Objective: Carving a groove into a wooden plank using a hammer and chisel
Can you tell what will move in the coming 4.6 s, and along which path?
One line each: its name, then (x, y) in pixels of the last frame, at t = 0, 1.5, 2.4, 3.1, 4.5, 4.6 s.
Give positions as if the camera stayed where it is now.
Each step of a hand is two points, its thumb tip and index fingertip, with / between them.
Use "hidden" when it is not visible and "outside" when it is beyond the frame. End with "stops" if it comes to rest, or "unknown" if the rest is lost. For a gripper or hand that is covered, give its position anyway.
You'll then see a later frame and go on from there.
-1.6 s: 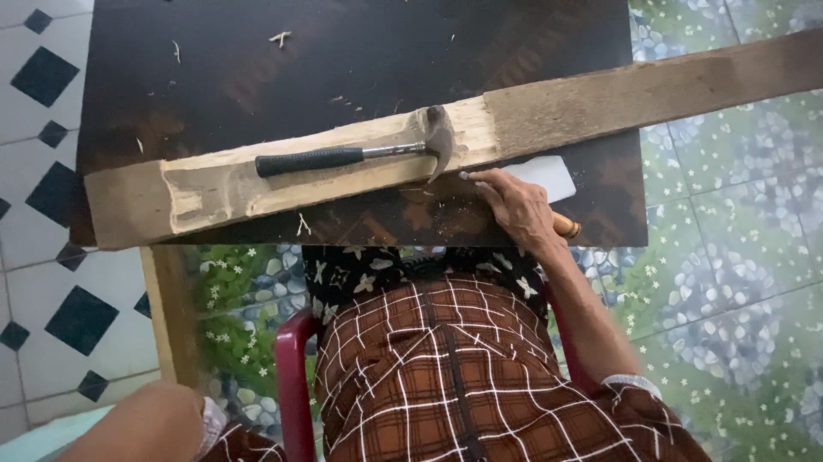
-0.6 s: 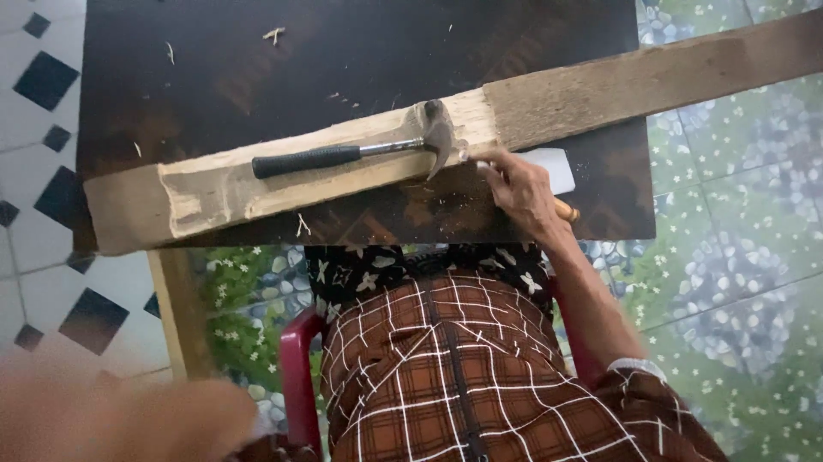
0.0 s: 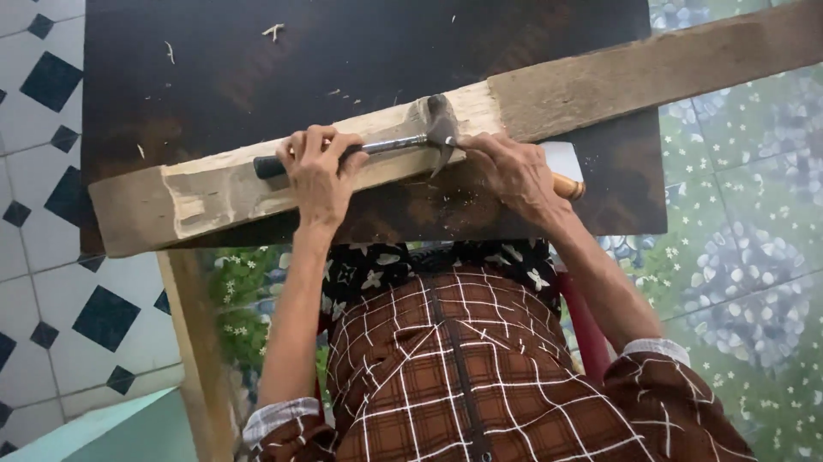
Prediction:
chisel with wooden handle: (522, 168) (526, 138) (534, 140) (531, 148) (537, 120) (536, 125)
right hand: (467, 153)/(463, 150) (473, 139)/(462, 142) (486, 136)/(475, 140) (482, 143)/(473, 126) (476, 121)/(468, 126) (479, 125)/(466, 131)

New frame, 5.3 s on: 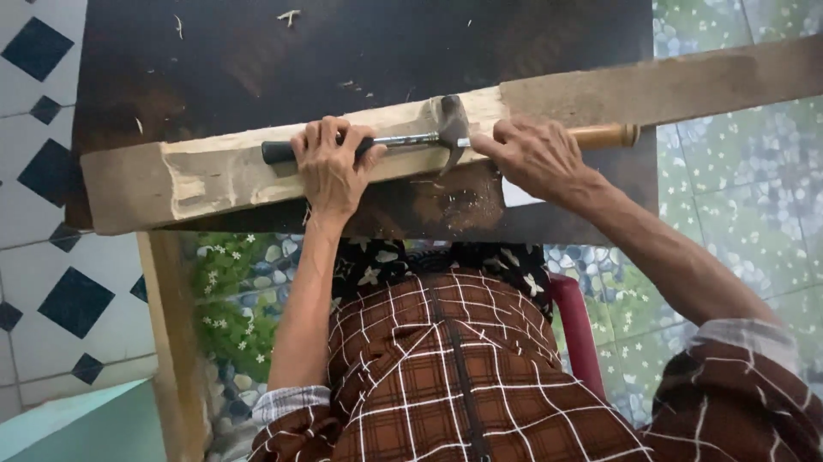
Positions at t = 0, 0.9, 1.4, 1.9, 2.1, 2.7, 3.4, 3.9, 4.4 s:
right hand: (496, 145)/(478, 144) (497, 140)/(472, 141) (487, 123)/(485, 124) (471, 149)/(472, 138) (484, 121)/(482, 125) (477, 125)/(485, 128) (482, 133)/(483, 127) (475, 138)/(482, 136) (475, 139)/(479, 131)

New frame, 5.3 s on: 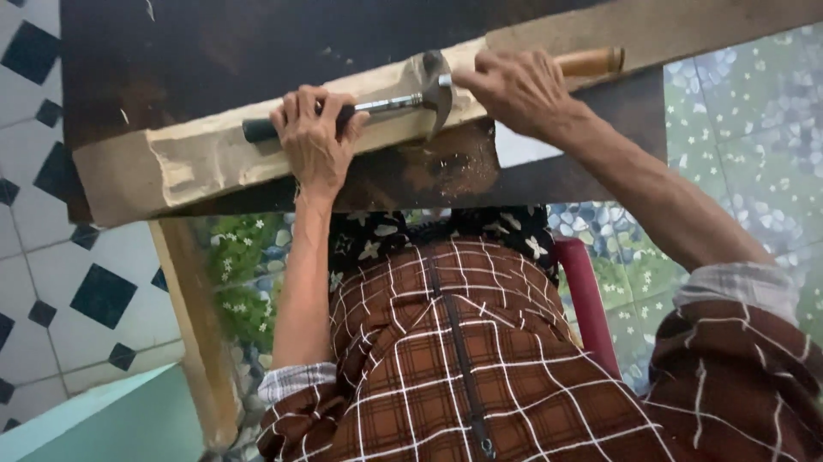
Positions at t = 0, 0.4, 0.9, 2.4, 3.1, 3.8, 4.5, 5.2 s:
chisel with wooden handle: (532, 69) (532, 70) (525, 64) (538, 91) (538, 79) (534, 104) (505, 229) (492, 242)
left hand: (368, 108)/(347, 101) (367, 111)/(347, 102) (367, 112)/(348, 101) (369, 113)/(346, 103) (366, 114)/(347, 107) (367, 108)/(346, 101) (442, 187)/(441, 159) (463, 208)/(460, 206)
right hand: (465, 79)/(464, 77) (465, 82)/(460, 76) (456, 79)/(453, 69) (475, 95)/(472, 97) (480, 95)/(462, 94) (465, 111)/(467, 100) (484, 192)/(474, 187) (467, 216)/(457, 220)

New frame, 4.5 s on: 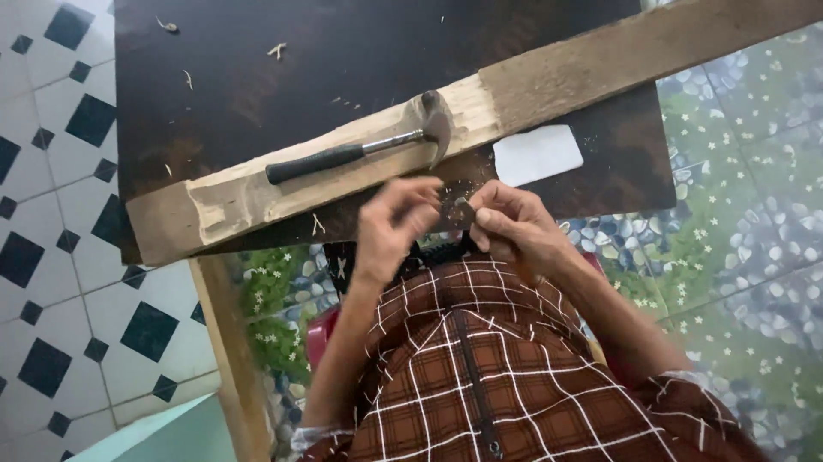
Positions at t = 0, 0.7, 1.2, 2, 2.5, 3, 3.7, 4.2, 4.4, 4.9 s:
chisel with wooden handle: (502, 244) (487, 257) (487, 263) (488, 262) (516, 177) (524, 107) stops
left hand: (439, 208)/(437, 183) (456, 226)/(454, 224) (446, 237)/(461, 243) (446, 238)/(463, 242) (401, 173)/(395, 167) (365, 141)/(353, 137) (364, 141)/(352, 139) (368, 147)/(352, 142) stops
right hand: (478, 211)/(469, 207) (463, 233)/(454, 238) (459, 258)/(454, 244) (460, 250)/(454, 240) (460, 172)/(463, 155) (454, 118)/(473, 115) (457, 106)/(472, 110) (464, 120)/(470, 123) (463, 117)/(471, 122) (469, 116)/(473, 114)

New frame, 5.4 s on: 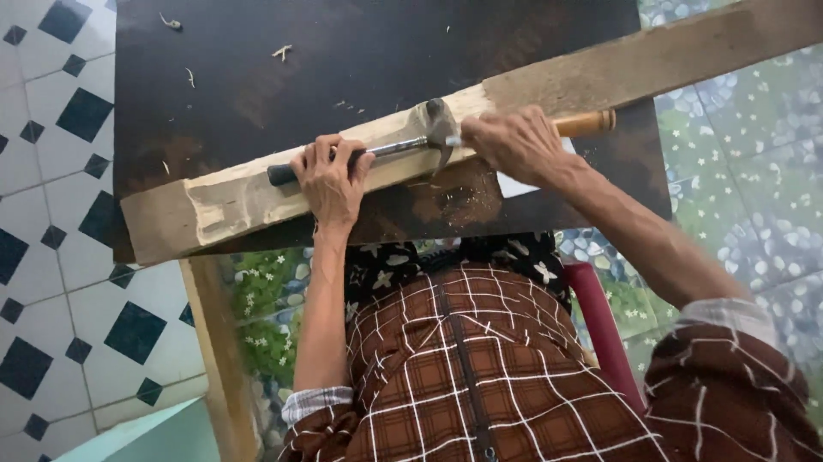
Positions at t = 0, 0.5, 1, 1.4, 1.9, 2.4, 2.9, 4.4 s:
chisel with wooden handle: (532, 130) (532, 120) (533, 131) (534, 130) (533, 121) (534, 130) (533, 110) (417, 192)
left hand: (374, 152)/(359, 150) (372, 151)/(360, 145) (372, 151)/(361, 147) (375, 153)/(358, 150) (374, 151)/(357, 151) (374, 151)/(357, 149) (370, 150)/(357, 147) (431, 216)/(421, 188)
right hand: (472, 134)/(478, 138) (465, 126)/(484, 129) (465, 141)/(482, 142) (473, 141)/(478, 141) (476, 125)/(476, 128) (469, 149)/(479, 141) (470, 112)/(485, 118) (410, 131)/(406, 132)

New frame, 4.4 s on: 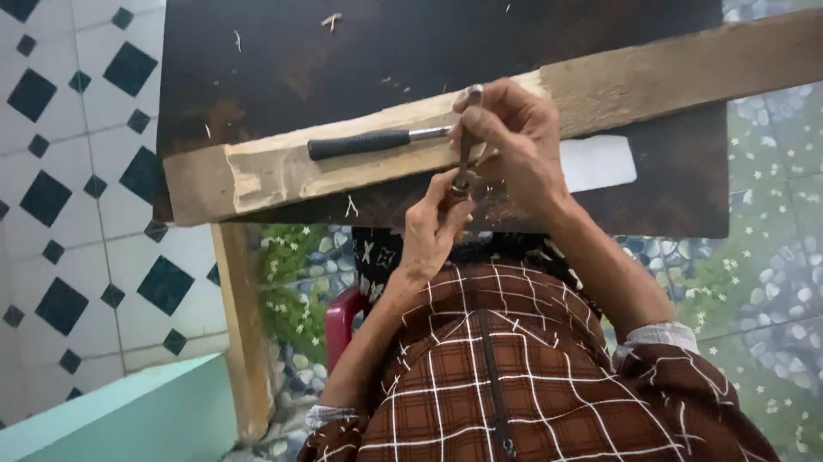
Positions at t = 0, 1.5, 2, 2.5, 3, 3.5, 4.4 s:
claw hammer with black grip: (410, 136) (519, 67) (489, 171) stops
chisel with wooden handle: (463, 177) (228, 242) (173, 257) (231, 205) (230, 206) (228, 203) (227, 186)
left hand: (472, 204)/(465, 173) (230, 265)/(231, 231) (183, 266)/(190, 239) (249, 197)/(246, 190) (238, 192)/(224, 182) (237, 199)/(223, 188) (233, 186)/(201, 176)
right hand: (467, 111)/(462, 112) (477, 84)/(493, 67) (482, 184)/(472, 172) (495, 185)/(477, 183) (491, 196)/(477, 187) stops

